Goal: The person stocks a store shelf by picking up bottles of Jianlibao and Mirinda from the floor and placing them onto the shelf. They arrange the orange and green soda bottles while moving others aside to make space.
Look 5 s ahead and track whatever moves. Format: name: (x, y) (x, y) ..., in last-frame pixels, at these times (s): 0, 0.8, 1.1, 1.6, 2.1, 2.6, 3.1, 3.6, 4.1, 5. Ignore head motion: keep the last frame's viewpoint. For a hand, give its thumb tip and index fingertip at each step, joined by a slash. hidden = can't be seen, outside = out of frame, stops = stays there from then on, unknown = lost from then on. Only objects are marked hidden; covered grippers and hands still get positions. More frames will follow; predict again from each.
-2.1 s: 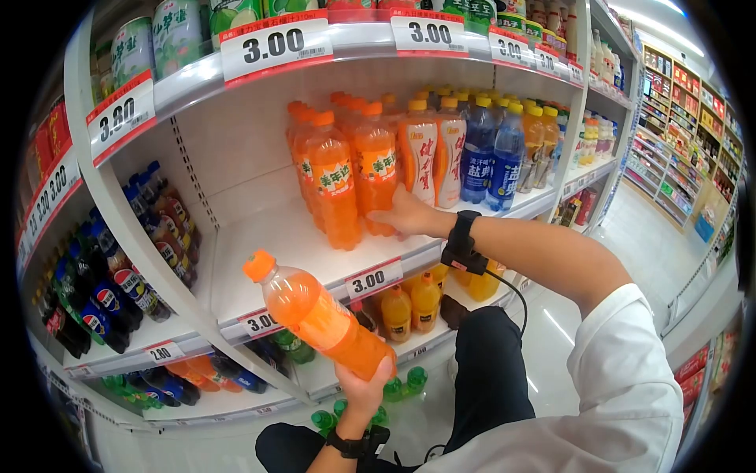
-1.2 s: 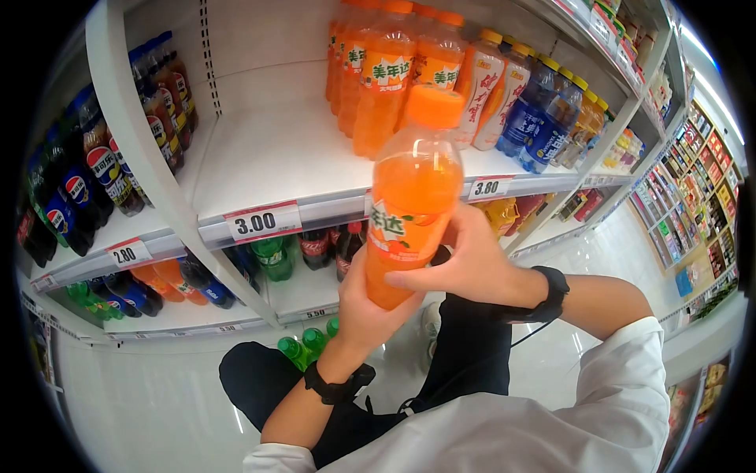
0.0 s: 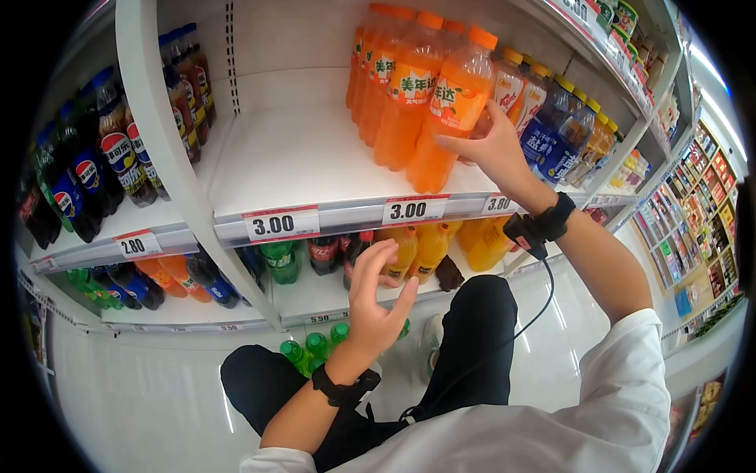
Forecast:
orange Mirinda bottle: (451, 116) (451, 113) (451, 113) (450, 112) (448, 110) (436, 113) (414, 116) (411, 116) (423, 114) (433, 112)
orange Mirinda bottle: (409, 95) (409, 95) (409, 95) (409, 95) (409, 95) (409, 95) (388, 93) (387, 94) (395, 93) (402, 90)
orange Mirinda bottle: (480, 88) (480, 88) (480, 88) (480, 88) (480, 88) (492, 94) (472, 97) (463, 96) (473, 92) (470, 95)
left hand: (410, 278)/(395, 242) (404, 272)/(395, 240) (403, 271)/(395, 241) (403, 272)/(395, 241) (399, 270)/(395, 246) (420, 104)/(415, 100) (380, 57)/(381, 66) (382, 53)/(387, 63) (408, 134)/(387, 89) (418, 132)/(399, 94)
right hand: (440, 135)/(457, 108) (437, 146)/(467, 117) (430, 155)/(461, 117) (430, 162)/(454, 127) (435, 165)/(455, 129) (488, 106)/(471, 104) (486, 78)/(446, 78) (479, 81)/(437, 81) (471, 105)/(458, 98) (431, 157)/(456, 122)

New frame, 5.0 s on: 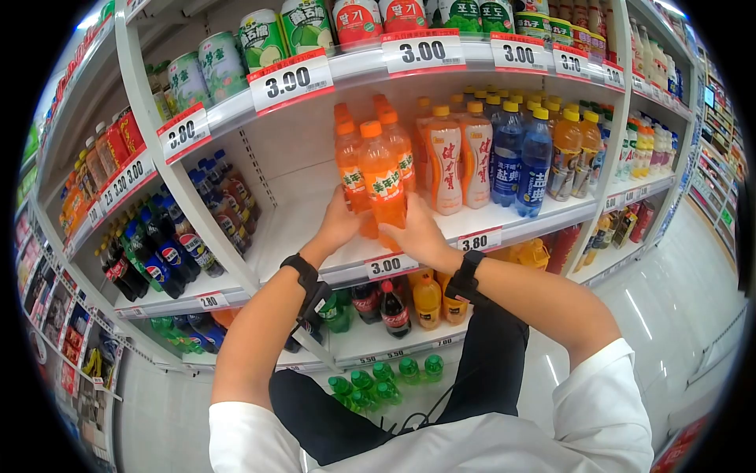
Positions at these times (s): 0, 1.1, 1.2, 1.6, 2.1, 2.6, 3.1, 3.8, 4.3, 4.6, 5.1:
green Mirinda bottle: hidden hidden hidden hidden hidden (359, 385) (365, 390) (356, 387) (339, 348) (328, 326) (288, 195)
left hand: (374, 207)/(358, 181) (350, 277)/(335, 245) (348, 302)/(334, 272) (323, 328)/(310, 307) (310, 337)/(302, 320) (344, 345)/(347, 345) (362, 398)/(359, 386) (340, 378)/(333, 368) (334, 339)/(303, 306) (353, 337)/(340, 328) (295, 192)/(286, 187)
right hand: (383, 225)/(402, 190) (405, 203)/(414, 173) (404, 204)/(412, 175) (406, 206)/(410, 181) (417, 238)/(421, 201) (366, 321)/(361, 329) (378, 360)/(380, 359) (393, 404)/(375, 377) (365, 386)/(361, 359) (348, 383)/(348, 348) (362, 368)/(355, 348)

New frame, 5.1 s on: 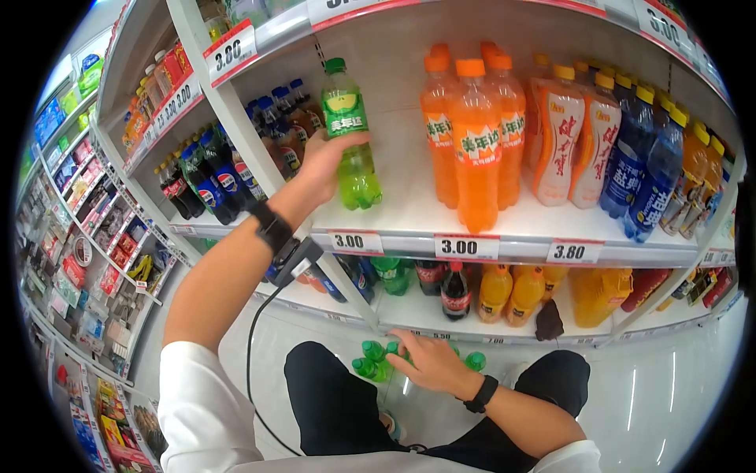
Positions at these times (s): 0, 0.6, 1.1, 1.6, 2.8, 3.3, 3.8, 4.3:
green Mirinda bottle: (348, 134) (356, 109) (365, 105) (362, 105) hidden hidden hidden (354, 93)
green Mirinda bottle: (367, 369) (367, 369) (367, 369) (367, 369) (374, 366) (375, 374) (364, 346) (388, 273)
left hand: (366, 133)/(358, 126) (368, 115)/(358, 111) (376, 114)/(367, 105) (377, 119)/(366, 109) (363, 366)/(359, 363) (365, 369)/(352, 365) (345, 323)/(325, 334) (361, 258)/(352, 258)
right hand: (390, 358)/(393, 331) (403, 325)/(406, 321) (403, 319)/(407, 320) (403, 316)/(409, 318) (408, 317)/(416, 322) (406, 328)/(415, 333) (395, 371)/(389, 338) (384, 336)/(396, 307)

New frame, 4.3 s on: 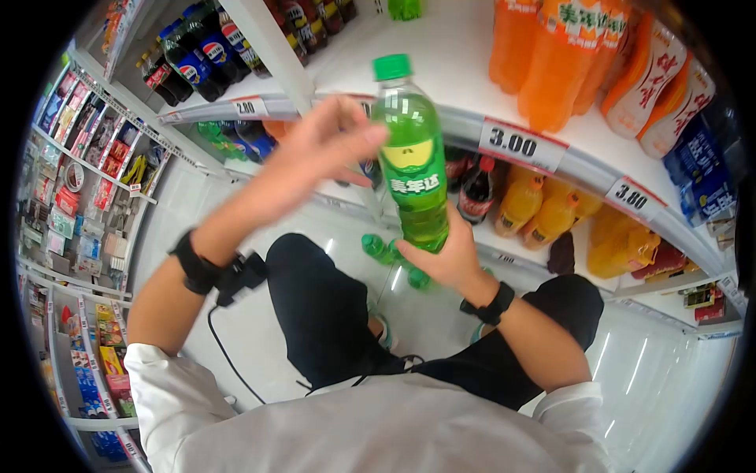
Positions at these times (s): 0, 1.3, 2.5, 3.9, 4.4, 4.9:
green Mirinda bottle: (412, 160) outside outside hidden hidden hidden
green Mirinda bottle: hidden hidden hidden (442, 263) (441, 264) (376, 257)
green Mirinda bottle: (476, 279) (476, 279) (476, 279) (476, 279) (477, 284) (512, 281)
left hand: (387, 130)/(370, 131) outside outside (411, 197)/(419, 197) (410, 204)/(416, 205) (417, 232)/(444, 224)
right hand: (398, 244)/(417, 206) (446, 215)/(449, 197) (442, 209)/(448, 201) (455, 270)/(454, 248) (457, 268)/(457, 252) (426, 249)/(425, 207)

